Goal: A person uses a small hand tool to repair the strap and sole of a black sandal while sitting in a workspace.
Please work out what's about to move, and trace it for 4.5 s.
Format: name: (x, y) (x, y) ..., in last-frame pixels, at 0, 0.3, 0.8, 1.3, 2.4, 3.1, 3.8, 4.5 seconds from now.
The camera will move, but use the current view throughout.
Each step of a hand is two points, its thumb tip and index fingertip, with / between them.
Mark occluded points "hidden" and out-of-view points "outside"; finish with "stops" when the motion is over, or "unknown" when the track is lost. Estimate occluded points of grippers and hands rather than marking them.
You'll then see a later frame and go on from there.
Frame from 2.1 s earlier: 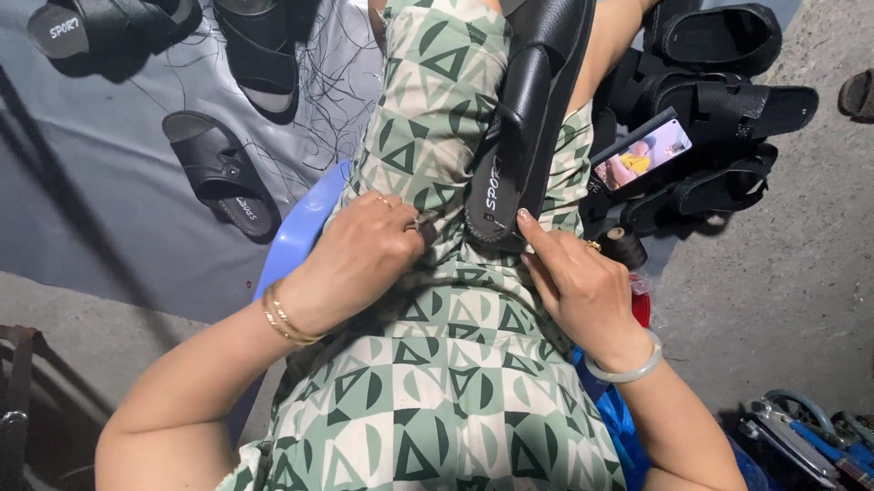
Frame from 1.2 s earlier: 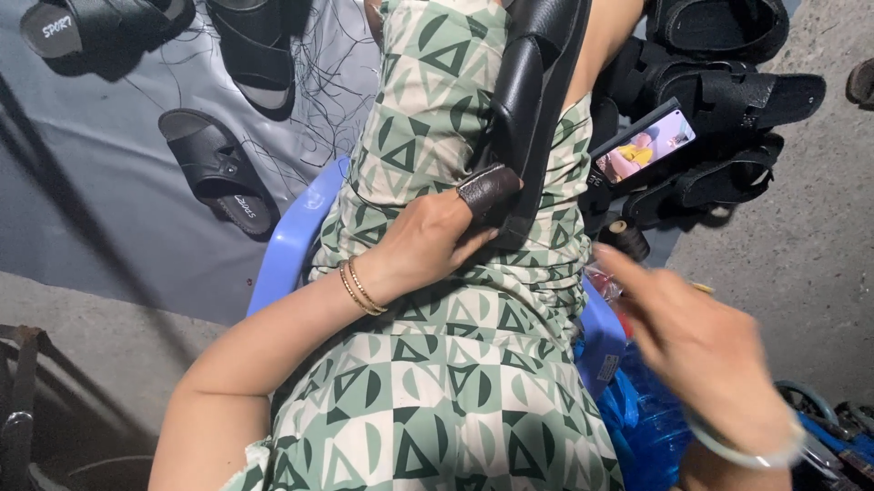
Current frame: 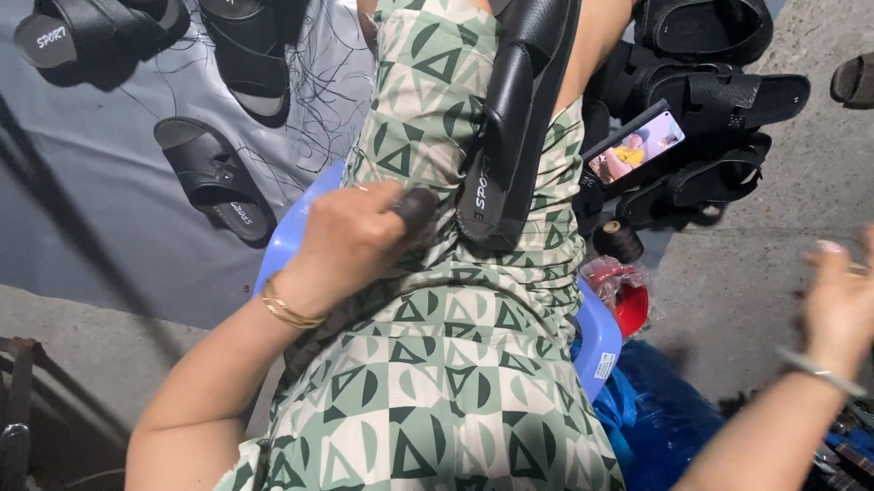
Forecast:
wooden-handled awl: (858, 270) (770, 273) (579, 279) (599, 232) (571, 235) (571, 235) (546, 238) (683, 294)
left hand: (438, 219)/(408, 199) (443, 200)/(445, 206) (351, 58)/(352, 85) (212, 103)/(208, 95) (494, 256)/(462, 195) (317, 171)/(289, 167) (480, 250)/(476, 248) (494, 232)/(510, 191)
right hand: (820, 249)/(840, 240) (598, 243)/(597, 217) (599, 237)/(601, 264) (563, 260)/(543, 222) (550, 249)/(516, 221) (529, 249)/(509, 215) (516, 245)/(507, 210) (619, 309)/(606, 263)

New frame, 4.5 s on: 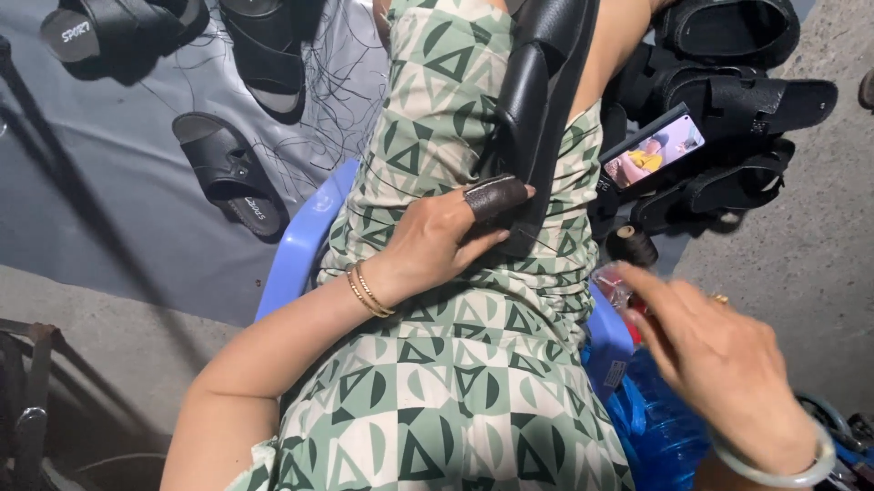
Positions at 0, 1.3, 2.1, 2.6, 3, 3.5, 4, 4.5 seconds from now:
wooden-handled awl: (696, 300) (545, 273) (558, 281) (568, 286) (621, 246) (625, 240) (587, 235) (585, 237)
black stitching thread: hidden (527, 224) hidden hidden (584, 227) (459, 199) (369, 179) (369, 179)
left hand: (503, 232)/(520, 190) (468, 233)/(449, 229) (435, 222)/(414, 220) (389, 62)/(375, 100) (530, 248)/(525, 214) (162, 103)/(128, 113) (487, 258)/(457, 209) (487, 256)/(461, 199)
right hand: (629, 313)/(617, 266) (561, 215)/(556, 229) unknown

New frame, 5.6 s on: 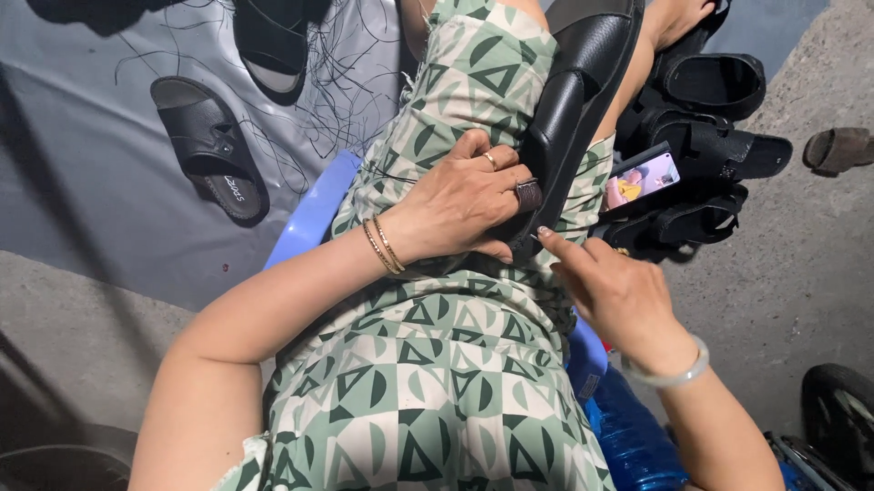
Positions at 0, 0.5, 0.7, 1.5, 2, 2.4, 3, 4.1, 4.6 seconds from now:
wooden-handled awl: (598, 251) (584, 247) (584, 254) (586, 246) (597, 250) (603, 250) (614, 328) hidden (614, 274)
black stitching thread: (393, 177) (393, 177) (396, 178) (404, 182) (410, 185) hidden hidden hidden (627, 255)
left hand: (504, 263)/(496, 203) (502, 257)/(497, 207) (498, 261)/(481, 247) (489, 164)/(474, 139) (520, 264)/(524, 256) (512, 243)/(516, 222) (487, 218)/(510, 204) (445, 211)/(412, 202) (383, 18)/(376, 62)
right hand: (559, 266)/(549, 237) (546, 262)/(541, 236) (558, 261)/(530, 225) (564, 252)/(551, 217) (558, 257)/(546, 228) (564, 261)/(548, 241) (593, 332)/(585, 316) (826, 269)/(854, 252) (617, 251)/(623, 275)

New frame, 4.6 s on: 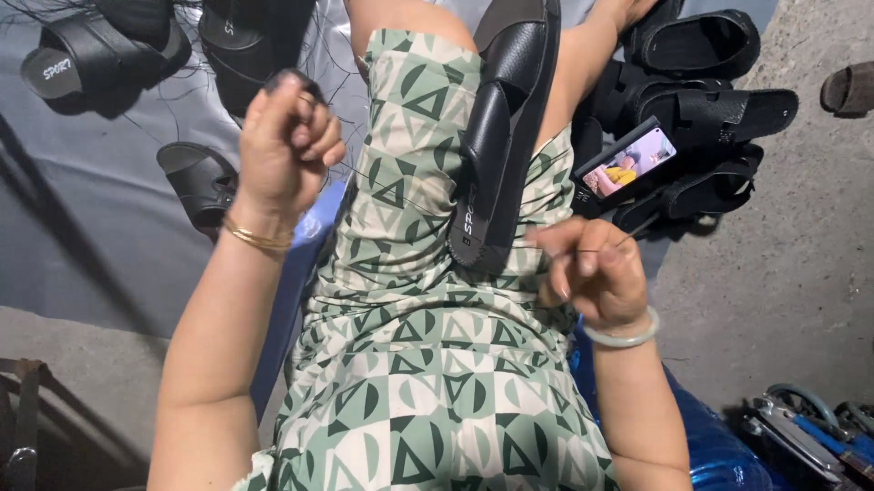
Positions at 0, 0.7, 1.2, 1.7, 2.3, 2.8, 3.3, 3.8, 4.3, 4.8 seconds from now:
wooden-handled awl: (567, 273) (610, 239) (570, 242) (566, 241) (544, 240) (549, 245) (553, 241) (654, 286) (550, 259) (541, 282)
black stitching thread: (580, 251) hidden hidden hidden hidden hidden hidden hidden (499, 243) (504, 252)
left hand: (290, 77)/(295, 115) (213, 123)/(235, 119) (471, 306)/(465, 242) (475, 306)/(465, 240) (482, 312)/(460, 265) (463, 260)/(452, 258) (466, 258)/(451, 254) (474, 238)/(437, 246) (450, 228)/(427, 238) (467, 236)/(463, 236)
right hand: (566, 249)/(576, 272) (566, 256)/(543, 222) (559, 262)/(508, 229) (554, 263)/(506, 230) (528, 257)/(481, 223) (520, 261)/(500, 216) (526, 263)/(500, 232) (598, 316)/(583, 281) (510, 245)/(515, 250) (501, 267)/(509, 261)

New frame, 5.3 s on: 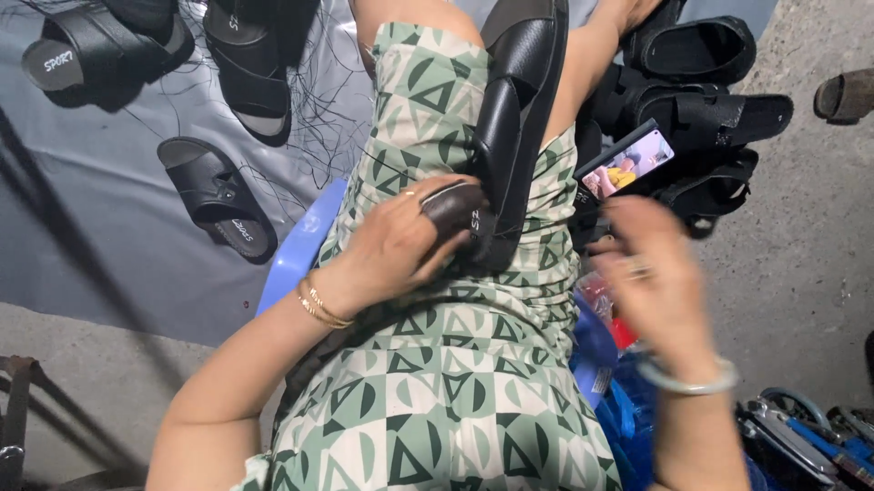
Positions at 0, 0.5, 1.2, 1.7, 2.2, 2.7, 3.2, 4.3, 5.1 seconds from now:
black slide sandal: (515, 134) (520, 128) (519, 126) (516, 128) (521, 131) (515, 128) (516, 127) (516, 128) (511, 174)
wooden-handled awl: (635, 269) (564, 254) (608, 238) (588, 231) (575, 237) (564, 227) (562, 235) (558, 244) (545, 262)
left hand: (467, 232)/(473, 212) (402, 161)/(414, 179) (518, 258)/(501, 235) (378, 210)/(377, 201) (491, 291)/(475, 242) (492, 281)/(470, 267) (408, 176)/(391, 162) (418, 228)/(416, 225) (453, 273)/(435, 249)
right hand: (608, 255)/(617, 215) (544, 245)/(543, 227) (562, 226)/(574, 224) (574, 249)/(526, 216) (582, 242)/(517, 214) (531, 249)/(514, 232) (533, 253)/(514, 214) (527, 260)/(506, 221) (528, 275)/(508, 232)

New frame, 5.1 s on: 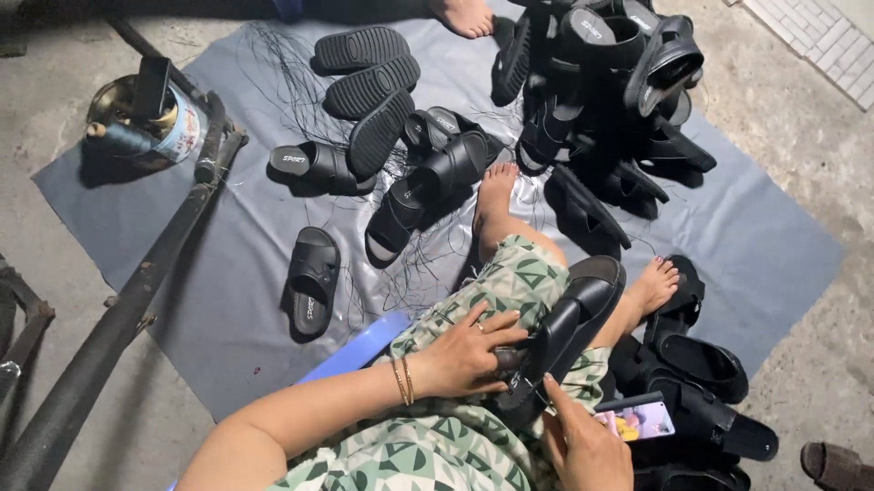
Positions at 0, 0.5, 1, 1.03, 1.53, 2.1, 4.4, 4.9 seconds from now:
black slide sandal: (563, 341) (566, 342) (570, 335) (569, 338) (578, 334) (578, 334) (563, 347) (581, 324)
wooden-handled awl: (567, 416) (568, 420) (579, 421) (584, 423) (603, 473) (603, 473) (603, 473) (585, 405)
left hand: (502, 386)/(496, 363) (498, 381)/(494, 368) (514, 376)/(511, 365) (517, 373)/(517, 360) (560, 401)/(596, 372) (566, 453)/(597, 404) (508, 417)/(503, 400) (528, 380)/(518, 380)
right hand: (549, 422)/(548, 378) (552, 425)/(550, 384) (547, 422)/(554, 385) (553, 421)/(559, 391) (548, 405)/(550, 408) (573, 452)/(563, 408) unknown

